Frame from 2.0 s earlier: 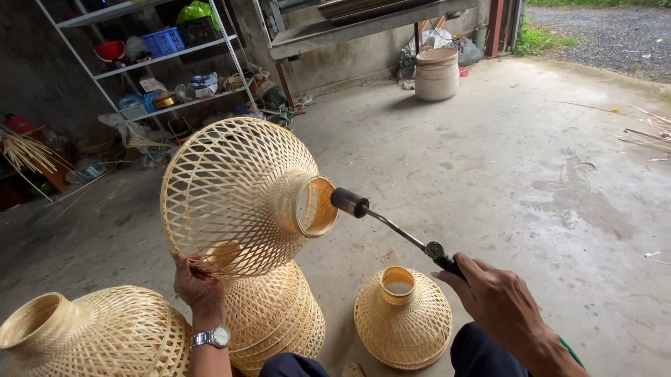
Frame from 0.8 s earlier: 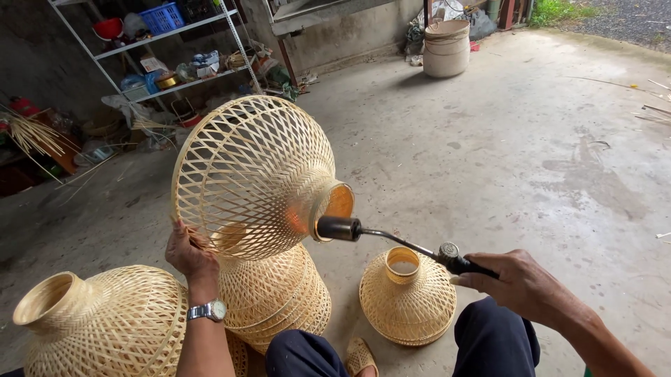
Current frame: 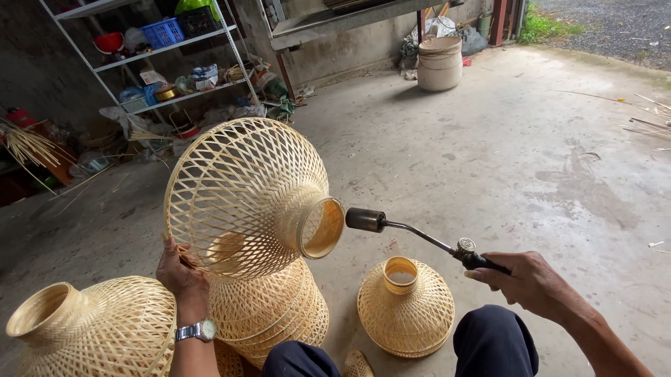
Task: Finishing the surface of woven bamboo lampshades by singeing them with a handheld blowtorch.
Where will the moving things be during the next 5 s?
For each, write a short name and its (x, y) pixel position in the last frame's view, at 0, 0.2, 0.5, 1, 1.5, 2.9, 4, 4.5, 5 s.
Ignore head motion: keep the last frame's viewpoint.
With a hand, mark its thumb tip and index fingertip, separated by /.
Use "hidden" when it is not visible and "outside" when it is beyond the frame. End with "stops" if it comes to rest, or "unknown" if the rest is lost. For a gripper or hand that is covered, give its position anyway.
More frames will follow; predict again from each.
woven bamboo lampshade: (252, 199) (254, 205) (255, 207) (255, 208) (262, 212) (270, 218) (395, 281) (388, 288) (331, 240)
handheld gas blowtorch: (425, 237) (423, 231) (412, 238) (427, 224) (414, 240) (424, 199) (365, 202) (353, 232) (415, 276)
left hand: (166, 241)/(181, 248) (168, 241)/(181, 247) (177, 233)/(185, 240) (165, 244)/(180, 257) (191, 249)/(205, 252) (190, 268)/(203, 275) (340, 266)/(349, 255) (380, 257)/(380, 254) (325, 249)/(325, 247)
right hand: (472, 272)/(476, 278) (471, 265)/(473, 269) (462, 267)/(464, 264) (477, 251)/(482, 254) (461, 268)/(463, 270) (458, 246)/(465, 248) (398, 245)/(410, 240) (390, 271)/(407, 271) (453, 314)/(461, 310)

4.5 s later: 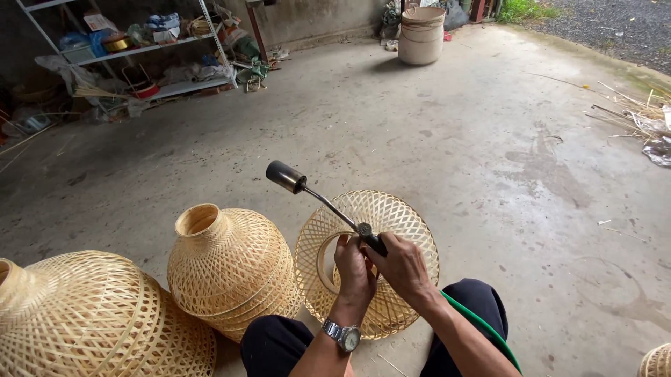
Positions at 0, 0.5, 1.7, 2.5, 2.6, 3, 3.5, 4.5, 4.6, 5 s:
woven bamboo lampshade: (366, 262) (308, 213) (274, 189) (269, 196) (269, 194) (255, 178) (250, 177) (239, 169) (239, 168) (230, 167)
handheld gas blowtorch: (331, 206) (393, 250) (369, 260) (406, 237) (410, 238) (399, 238) (387, 233) (382, 212) (373, 221) (380, 196)
left hand: (358, 232)/(359, 229) (301, 222)/(302, 220) (248, 234)/(251, 219) (229, 244)/(229, 232) (221, 244)/(226, 229) (208, 224)/(208, 212) (188, 218)/(199, 207) (180, 221)/(194, 205) stops
right hand: (368, 246)/(385, 245) (428, 287)/(435, 283) (405, 307)/(408, 291) (432, 282)/(439, 278) (439, 280)/(444, 277) (434, 283)/(438, 274) (420, 270)/(424, 262) (412, 262)/(416, 252) (407, 262)/(411, 251) (407, 246)/(414, 244)

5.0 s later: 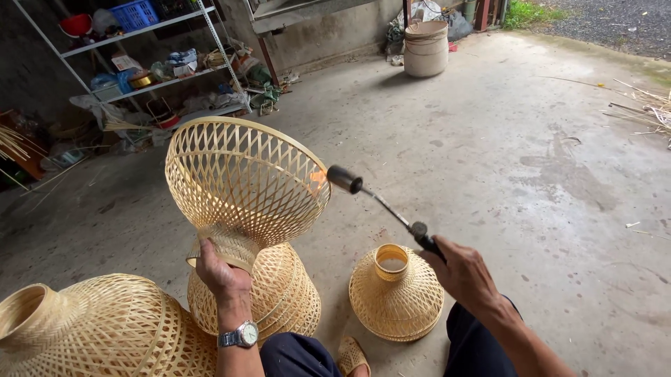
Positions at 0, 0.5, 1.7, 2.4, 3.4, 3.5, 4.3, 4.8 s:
woven bamboo lampshade: (246, 188) (244, 190) (236, 199) (180, 216) (150, 225) (152, 230) (149, 226) (163, 222)
handheld gas blowtorch: (391, 209) (390, 208) (347, 251) (322, 240) (317, 237) (318, 241) (309, 261) (308, 263)
left hand: (203, 238)/(214, 230) (205, 240)/(223, 249) (217, 246)/(218, 239) (154, 272)/(165, 263) (70, 305)/(80, 291) (69, 307)/(82, 289) (112, 285)/(117, 273) (133, 289)/(131, 276)
right hand: (421, 258)/(428, 256) (421, 254)/(426, 248) (388, 285)/(395, 275) (356, 281)/(372, 276) (351, 268)/(361, 265) (352, 268)/(363, 267) (356, 287)/(360, 279) (355, 292)/(360, 279)

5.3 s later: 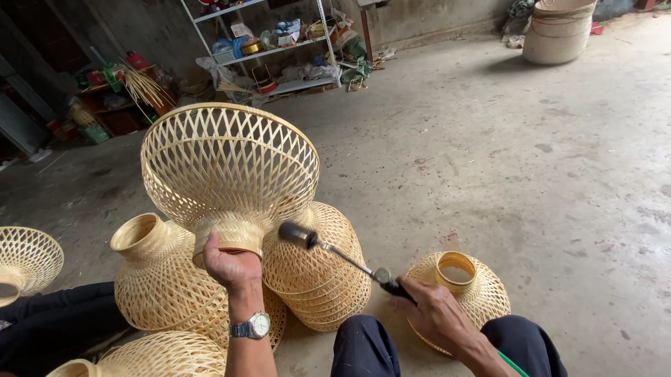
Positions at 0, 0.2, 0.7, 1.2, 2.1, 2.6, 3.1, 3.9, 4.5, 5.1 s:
woven bamboo lampshade: (231, 176) (238, 172) (235, 173) (232, 181) (244, 181) (242, 179) (238, 185) (246, 185) (239, 182) (243, 179)
handheld gas blowtorch: (351, 261) (351, 258) (360, 264) (366, 268) (375, 205) (378, 216) (386, 218) (383, 223) (384, 222) (359, 251)
left hand: (213, 234)/(206, 220) (214, 234)/(208, 219) (209, 237)/(215, 221) (206, 243)/(216, 226) (217, 237)/(221, 227) (226, 237)/(211, 222) (216, 238)/(205, 229) (216, 235)/(214, 229) (223, 236)/(212, 227) (230, 235)/(226, 219)
right hand: (394, 298)/(400, 289) (392, 302)/(395, 289) (404, 308)/(404, 292) (410, 304)/(410, 289) (410, 252)/(422, 251) (413, 264)/(425, 267) (420, 259)/(432, 258) (421, 263)/(427, 262) (418, 268)/(422, 262) (403, 292)/(407, 281)

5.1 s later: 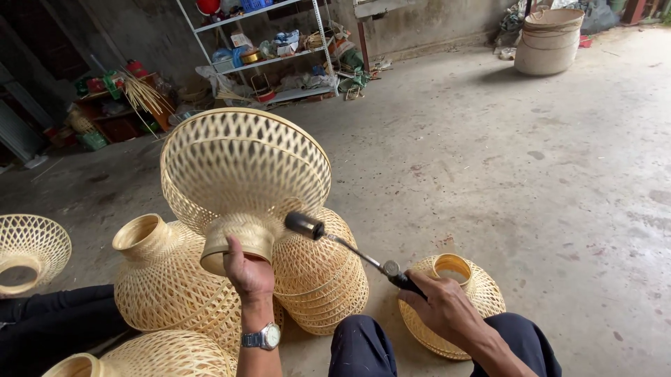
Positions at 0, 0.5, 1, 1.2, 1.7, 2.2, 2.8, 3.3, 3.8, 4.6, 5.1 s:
woven bamboo lampshade: (245, 183) (246, 200) (255, 202) (261, 198) (258, 197) (258, 209) (253, 205) (249, 203) (246, 203) (247, 199) (250, 196)
handheld gas blowtorch: (359, 253) (351, 255) (396, 245) (404, 247) (397, 241) (374, 276) (371, 264) (375, 258) (360, 255) (392, 232) (397, 235)
left hand: (233, 237)/(228, 222) (233, 249)/(241, 226) (216, 249)/(221, 234) (206, 250)/(212, 234) (195, 242)/(209, 229) (190, 250)/(209, 235) (193, 251)/(208, 234) (196, 251)/(208, 239) (213, 244)/(222, 239) (196, 237)/(202, 225) (204, 245)/(209, 231)
right hand: (401, 293)/(406, 283) (398, 297)/(403, 287) (436, 286)/(442, 276) (444, 289)/(445, 281) (431, 287)/(439, 281) (417, 312)/(419, 307) (409, 305)/(417, 299) (410, 300)/(418, 293) (402, 296)/(407, 284) (424, 280)/(430, 275) (431, 280)/(437, 275)

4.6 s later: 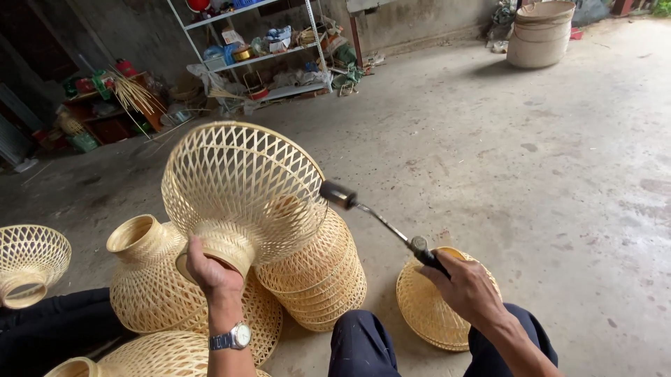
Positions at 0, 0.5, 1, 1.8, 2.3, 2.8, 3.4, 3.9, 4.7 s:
handheld gas blowtorch: (390, 227) (395, 230) (385, 243) (350, 266) (346, 264) (372, 249) (396, 247) (386, 238) (364, 247)
left hand: (193, 236)/(199, 224) (202, 245)/(206, 230) (203, 242)/(204, 230) (234, 231)/(238, 224) (222, 244)/(234, 233) (207, 252)/(214, 242) (193, 253)/(203, 240) (194, 248)/(200, 242) (216, 244)/(221, 226)
right hand: (423, 274)/(429, 269) (429, 274)/(435, 269) (423, 280)/(429, 276) (396, 302)/(401, 290) (393, 300)/(398, 284) (405, 289)/(414, 283) (433, 281)/(438, 274) (425, 278)/(428, 270) (404, 292)/(412, 282)

